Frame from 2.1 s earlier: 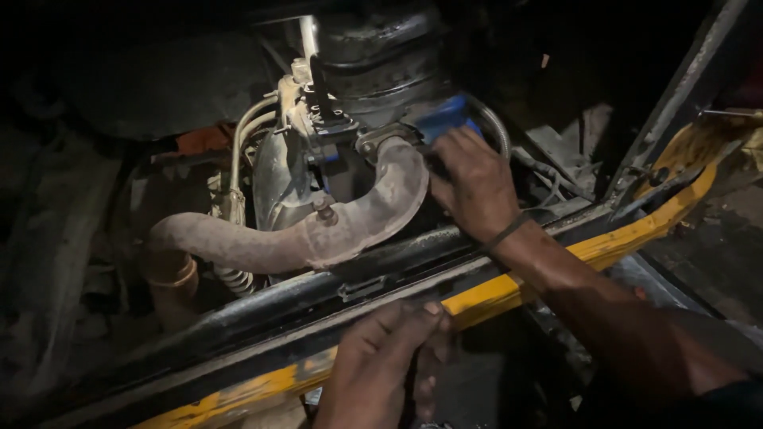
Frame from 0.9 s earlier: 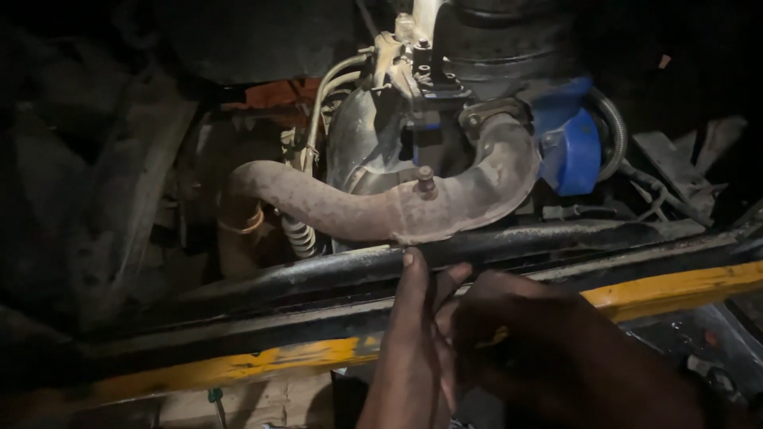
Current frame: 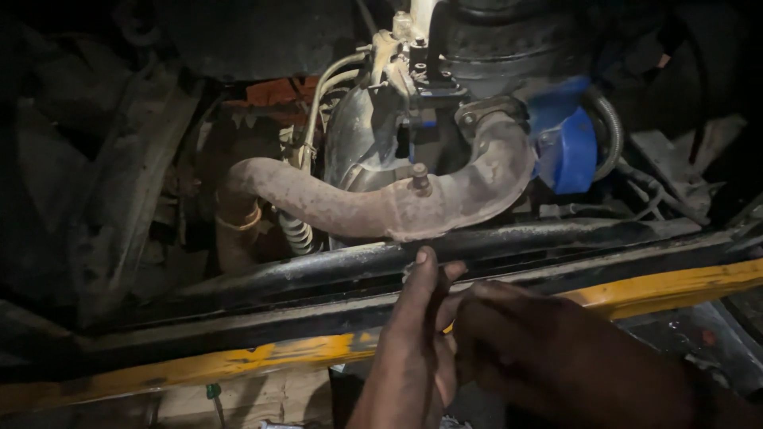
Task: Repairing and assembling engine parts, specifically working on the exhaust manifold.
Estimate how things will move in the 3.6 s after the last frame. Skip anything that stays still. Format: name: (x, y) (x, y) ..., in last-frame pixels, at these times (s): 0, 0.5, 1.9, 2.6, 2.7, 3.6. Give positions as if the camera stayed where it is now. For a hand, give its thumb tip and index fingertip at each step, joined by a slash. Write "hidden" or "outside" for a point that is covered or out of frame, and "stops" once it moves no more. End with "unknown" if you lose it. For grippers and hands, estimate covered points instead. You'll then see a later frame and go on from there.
small metal washer: hidden (475, 289) (457, 155) hidden hidden hidden
left hand: (421, 260)/(462, 275) (467, 298)/(477, 284) (474, 312)/(470, 280) (488, 332)/(494, 311) (491, 338)/(497, 313) (490, 342)/(495, 328)
right hand: (478, 381)/(470, 337) (511, 312)/(495, 283) (459, 170)/(469, 140) (470, 147)/(486, 113) (469, 145)/(491, 122) (466, 140)/(488, 98)

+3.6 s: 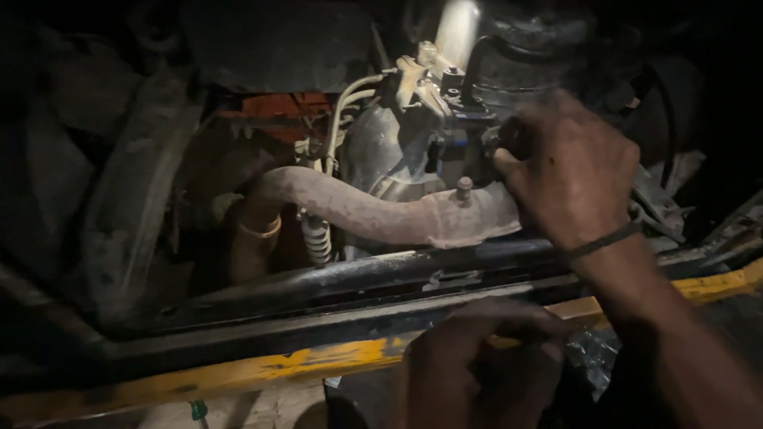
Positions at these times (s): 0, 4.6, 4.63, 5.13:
right hand: (499, 160)/(521, 123) outside outside (741, 413)/(731, 400)

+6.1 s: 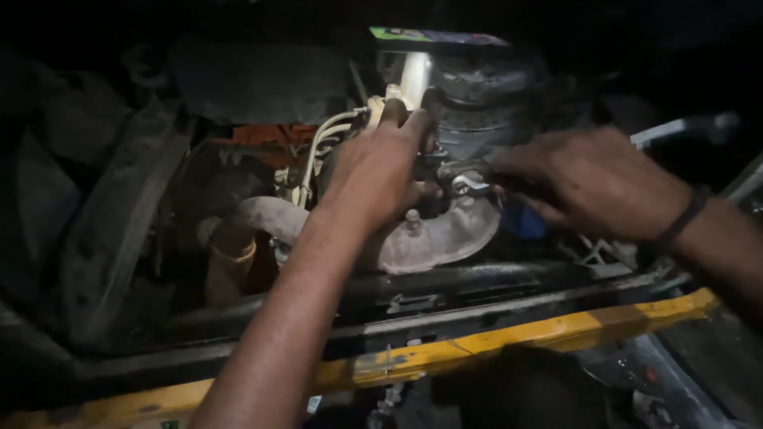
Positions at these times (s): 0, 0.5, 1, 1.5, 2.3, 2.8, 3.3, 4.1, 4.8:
silver ring spanner: (482, 186) (481, 177) (477, 170) (475, 168) (487, 179) (491, 179) (480, 170) (482, 168) (490, 171)
left hand: (438, 200)/(420, 133) (452, 193)/(428, 136) (451, 194)/(429, 132) (455, 192)/(434, 135) (461, 198)/(441, 137) (464, 197)/(445, 134) (461, 193)/(443, 128) stops
right hand: (524, 195)/(508, 163) (512, 187)/(508, 160) (518, 178)/(492, 147) (518, 171)/(491, 141) (516, 185)/(517, 159) (517, 185)/(515, 159) (522, 178)/(505, 151) (521, 171)/(499, 146) (522, 178)/(522, 150)

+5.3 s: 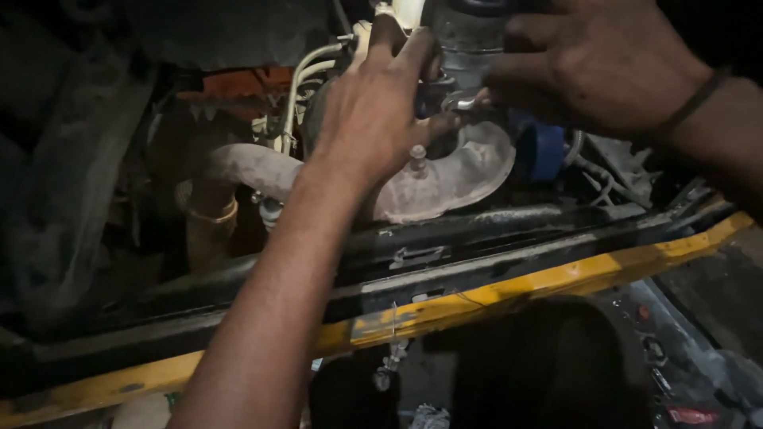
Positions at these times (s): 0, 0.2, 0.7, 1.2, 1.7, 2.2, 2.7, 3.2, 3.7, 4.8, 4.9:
silver ring spanner: (470, 102) (477, 112) (476, 108) (480, 105) (485, 109) (483, 109) (483, 107) (485, 119) (490, 122) (483, 104) (486, 102)
left hand: (452, 128)/(425, 62) (452, 132)/(428, 61) (457, 133)/(429, 58) (454, 131)/(432, 54) (462, 129)/(434, 57) (458, 129)/(431, 63) (458, 133)/(433, 65) (463, 140)/(437, 64) (461, 139)/(435, 57) (460, 127)/(437, 53) (461, 125)/(438, 57)
right hand: (508, 110)/(500, 69) (512, 119)/(518, 89) (520, 109)/(507, 79) (520, 117)/(514, 88) (520, 112)/(514, 82) (513, 118)/(528, 92) (514, 114)/(522, 83) (520, 121)/(530, 93) (524, 124)/(522, 96) (516, 107)/(520, 77) (519, 113)/(527, 80)

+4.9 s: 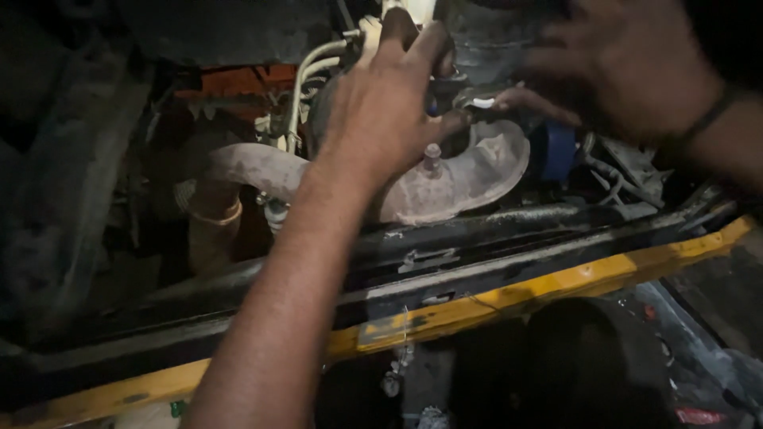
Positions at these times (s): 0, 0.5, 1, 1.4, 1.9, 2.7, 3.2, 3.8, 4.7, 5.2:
left hand: (461, 125)/(439, 56) (462, 126)/(442, 49) (466, 125)/(447, 40) (466, 127)/(445, 52) (466, 125)/(442, 47) (465, 121)/(439, 43) (464, 122)/(433, 43) (465, 127)/(438, 47) (467, 131)/(439, 48) (471, 131)/(442, 53)
right hand: (520, 114)/(529, 80) (518, 113)/(525, 63) (522, 110)/(521, 67) (516, 115)/(525, 69) (520, 110)/(529, 67) (522, 102)/(529, 62) (526, 100)/(542, 68) (536, 102)/(549, 61) (528, 104)/(533, 66) (524, 101)/(526, 59)

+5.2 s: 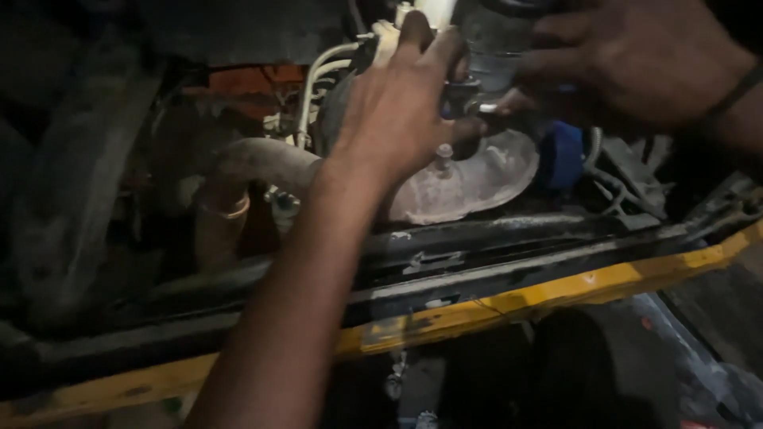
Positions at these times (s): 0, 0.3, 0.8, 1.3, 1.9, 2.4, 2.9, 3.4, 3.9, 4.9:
silver ring spanner: (491, 107) (496, 107) (503, 108) (509, 113) (497, 117) (501, 116) (499, 103) (495, 102) (500, 106) (529, 107)
left hand: (477, 137)/(451, 60) (475, 135)/(449, 62) (471, 132)/(452, 55) (482, 141)/(457, 63) (475, 143)/(450, 67) (477, 139)/(447, 58) (474, 131)/(446, 51) (474, 131)/(447, 43) (477, 137)/(455, 46) (483, 131)/(458, 64)
right hand: (529, 108)/(531, 68) (533, 115)/(548, 77) (550, 112)/(558, 78) (548, 112)/(565, 79) (535, 113)/(536, 76) (540, 115)/(551, 80) (534, 100)/(544, 58) (531, 103)/(542, 63) (545, 96)/(544, 61) (580, 99)/(614, 67)

